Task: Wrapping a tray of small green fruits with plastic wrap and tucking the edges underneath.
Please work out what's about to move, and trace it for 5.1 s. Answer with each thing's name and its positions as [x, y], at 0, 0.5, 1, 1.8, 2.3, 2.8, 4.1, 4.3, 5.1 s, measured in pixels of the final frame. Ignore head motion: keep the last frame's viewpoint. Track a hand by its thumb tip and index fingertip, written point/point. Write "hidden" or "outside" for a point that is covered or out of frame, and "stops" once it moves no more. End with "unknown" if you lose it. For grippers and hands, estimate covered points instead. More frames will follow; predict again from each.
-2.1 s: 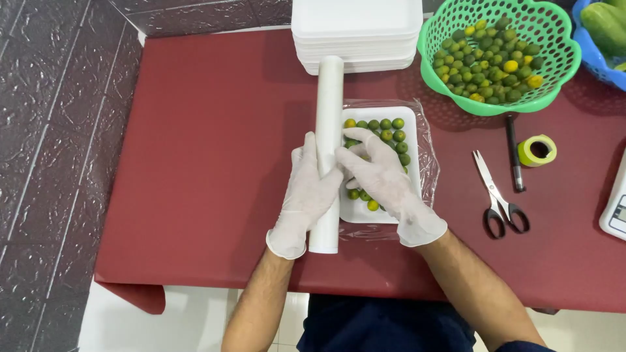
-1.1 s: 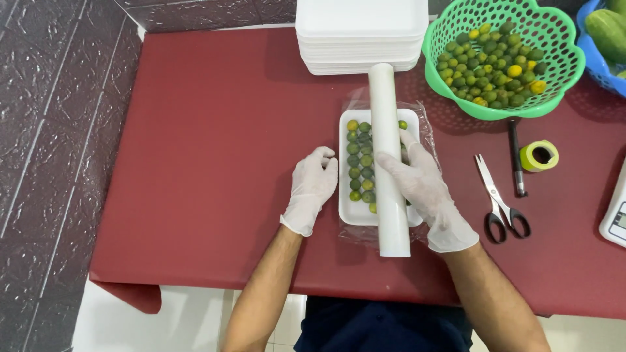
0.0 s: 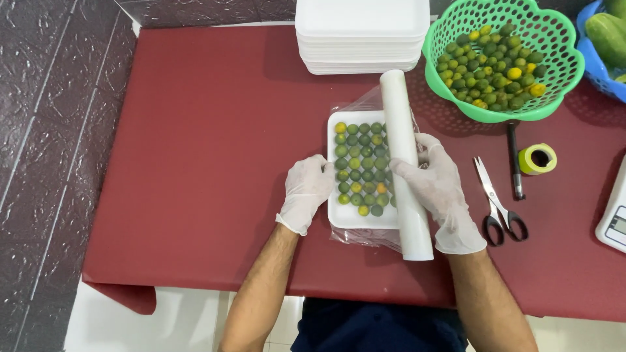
roll of plastic wrap: [405, 164] [414, 162] [418, 164] [418, 169] [422, 172] [425, 173] [422, 174] stops
white tray of small green fruits: [369, 169] [364, 169] [355, 170] [345, 169] stops
left hand: [328, 167]/[328, 176] [323, 167]/[322, 176] [315, 168]/[315, 176] [306, 167]/[306, 176] [305, 167]/[305, 176] [305, 168]/[306, 177] [372, 155]/[369, 133] [387, 148]/[385, 117] [387, 151]/[386, 128]
right hand: [392, 165]/[413, 136] [385, 158]/[406, 148] [397, 162]/[418, 153] [397, 151]/[423, 149] [404, 159]/[427, 153] [409, 146]/[431, 149] [406, 154]/[431, 150] [403, 152]/[429, 150] [403, 149]/[427, 147]

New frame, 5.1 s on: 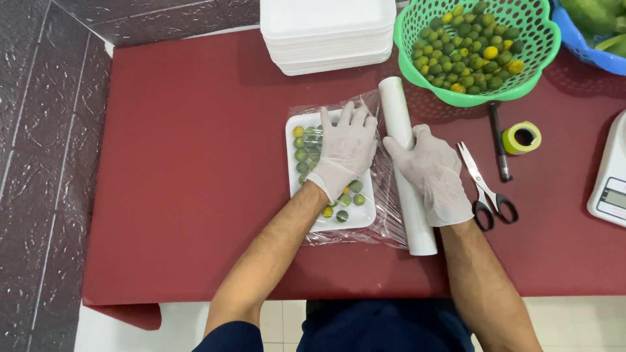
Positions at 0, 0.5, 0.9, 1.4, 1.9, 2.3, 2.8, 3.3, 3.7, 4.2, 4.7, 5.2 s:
left hand: [374, 144]/[370, 120] [377, 163]/[370, 133] [376, 179]/[372, 159] [376, 193]/[376, 170] [376, 197]/[377, 181] [377, 222]/[379, 191] [376, 229]/[380, 201] [380, 223]/[380, 200] [379, 229]/[382, 198] [386, 221]/[381, 177] [381, 187]/[377, 155] [383, 173]/[375, 147]

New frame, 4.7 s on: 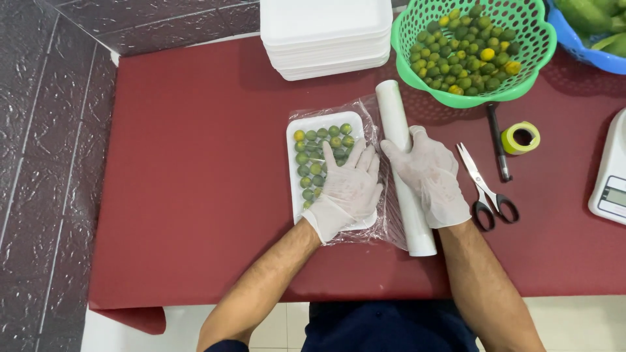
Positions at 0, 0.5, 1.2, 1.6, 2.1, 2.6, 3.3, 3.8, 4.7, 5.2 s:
black-handled scissors: [481, 188] [481, 188] [481, 188] [481, 188] [481, 188] [481, 188] [481, 188] [479, 193] [459, 252] [441, 293]
left hand: [382, 188]/[377, 157] [383, 174]/[374, 148] [373, 147]/[370, 124] [368, 132]/[369, 126] [356, 120]/[362, 111] [326, 147]/[324, 123] [376, 170]/[395, 145] [385, 185]/[396, 160] [404, 234]/[398, 169] [406, 237]/[399, 169]
right hand: [382, 143]/[410, 132] [383, 143]/[409, 133] [383, 143]/[408, 132] [383, 144]/[408, 133] [382, 142]/[408, 132] [382, 140]/[403, 135] [389, 139]/[411, 126] [488, 211]/[482, 194] [471, 283]/[463, 240] [447, 324]/[438, 288]

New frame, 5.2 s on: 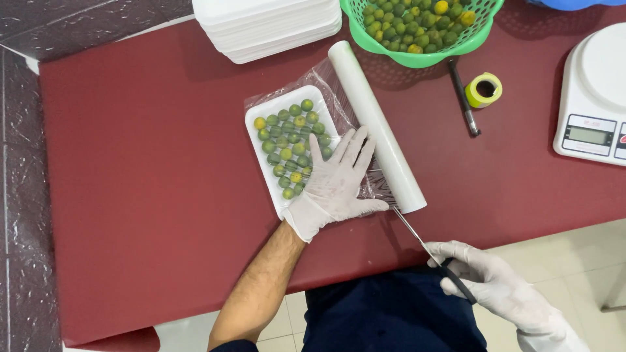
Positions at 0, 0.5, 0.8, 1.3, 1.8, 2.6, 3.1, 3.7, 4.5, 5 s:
black-handled scissors: [430, 255] [428, 253] [427, 252] [424, 248] [422, 242] [415, 226] [410, 216] [405, 209] [403, 204] [400, 199]
left hand: [388, 206]/[372, 137] [388, 206]/[372, 138] [387, 206]/[372, 138] [386, 207]/[373, 138] [386, 209]/[372, 139] [387, 210]/[373, 140] [388, 210]/[372, 140] [388, 210]/[371, 140] [388, 202]/[370, 139] [379, 175]/[338, 128]
right hand: [440, 284]/[426, 251] [434, 280]/[423, 242] [433, 280]/[424, 240] [432, 277]/[421, 238] [430, 268]/[418, 230] [418, 253]/[412, 217] [415, 239]/[415, 218] [409, 230]/[416, 219] [409, 225]/[414, 212] [405, 218]/[411, 204]

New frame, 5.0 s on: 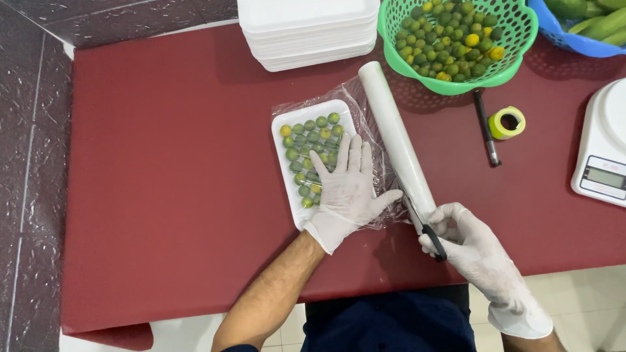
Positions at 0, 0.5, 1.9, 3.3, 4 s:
black-handled scissors: [420, 219] [420, 221] [411, 198] [398, 166] [389, 148]
left hand: [401, 193]/[365, 143] [403, 199]/[370, 145] [406, 202]/[369, 145] stops
right hand: [425, 238]/[432, 225] [426, 241]/[430, 229] [415, 213]/[420, 201] [389, 187]/[402, 171] [378, 163]/[396, 150]

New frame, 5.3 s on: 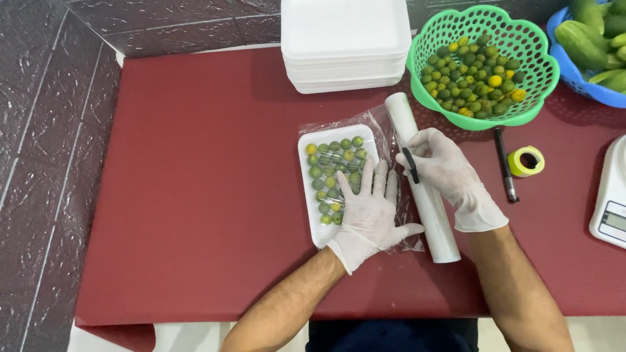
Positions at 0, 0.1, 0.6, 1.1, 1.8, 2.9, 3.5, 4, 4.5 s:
roll of plastic wrap: [422, 177] [422, 177] [422, 177] [422, 177] [422, 177] [492, 182] [565, 186] [554, 186] [562, 185]
black-handled scissors: [403, 149] [402, 146] [399, 135] [415, 145] [461, 191] [466, 194] stops
left hand: [423, 234]/[394, 177] [424, 235]/[394, 177] [425, 234]/[395, 175] [424, 234]/[394, 175] [415, 216]/[406, 179] [467, 240]/[481, 197] [526, 223]/[546, 193] [520, 212]/[532, 186] [351, 110]/[342, 123]
right hand: [400, 158]/[410, 148] [400, 157]/[409, 145] [395, 143]/[408, 134] [408, 160]/[416, 144] [468, 210]/[458, 196] [485, 221]/[509, 193] [550, 202]/[570, 194] [536, 209]/[562, 196] [509, 214]/[526, 192]

